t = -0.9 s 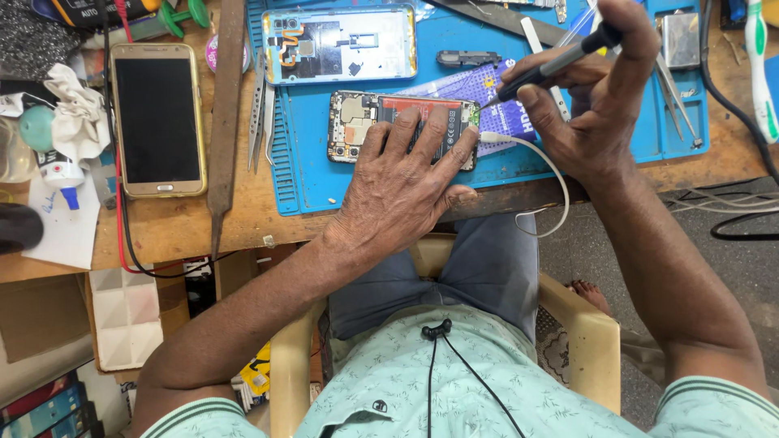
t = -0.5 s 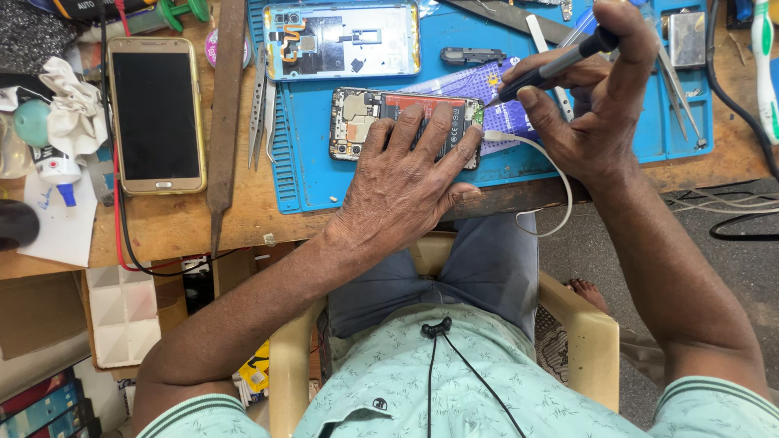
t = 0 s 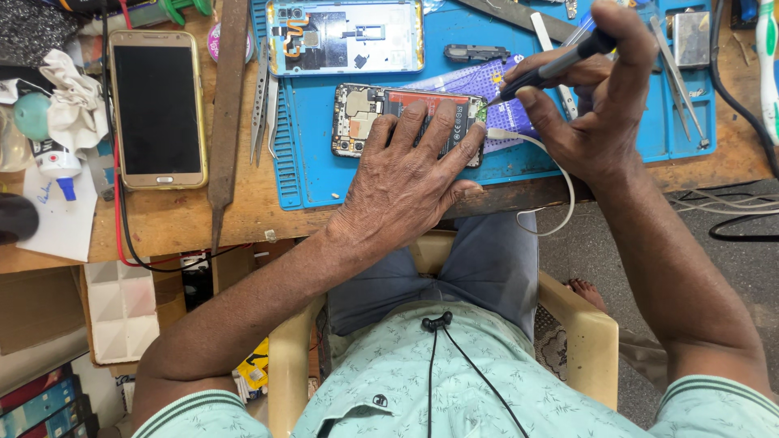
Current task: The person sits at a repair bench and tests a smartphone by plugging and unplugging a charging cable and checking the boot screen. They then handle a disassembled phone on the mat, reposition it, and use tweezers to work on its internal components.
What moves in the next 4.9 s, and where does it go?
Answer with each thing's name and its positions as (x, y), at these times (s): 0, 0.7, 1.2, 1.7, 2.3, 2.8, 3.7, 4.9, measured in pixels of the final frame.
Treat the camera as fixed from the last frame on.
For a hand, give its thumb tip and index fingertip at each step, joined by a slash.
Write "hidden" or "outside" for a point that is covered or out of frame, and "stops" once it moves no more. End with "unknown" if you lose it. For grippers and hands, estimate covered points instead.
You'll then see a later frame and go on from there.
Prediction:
black and grey precision screwdriver: (554, 66) (536, 63) (524, 65) (520, 63) (644, 68) (603, 130) stops
left hand: (479, 192)/(476, 125) (475, 187)/(475, 123) (474, 185)/(478, 122) (474, 185)/(476, 122) (399, 162)/(395, 80) (400, 168)/(395, 85) (401, 165)/(396, 89) (319, 171)/(299, 108)
right hand: (516, 91)/(595, 21) (495, 79)/(516, 16) (494, 78)/(510, 14) (485, 79)/(513, 8) (621, 81)/(639, 52) (507, 111)/(484, 94) (464, 89)/(465, 76) (562, 181)/(570, 161)

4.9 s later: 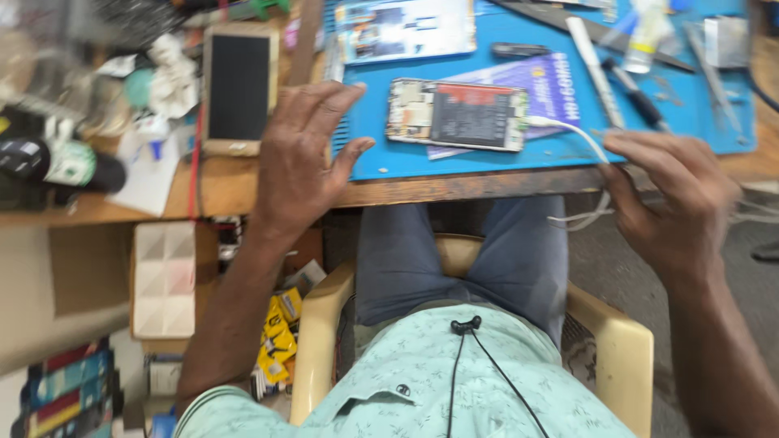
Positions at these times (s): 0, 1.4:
left hand: (373, 146)/(364, 85) (408, 133)/(410, 87)
right hand: (598, 167)/(608, 145) (520, 134)/(505, 93)

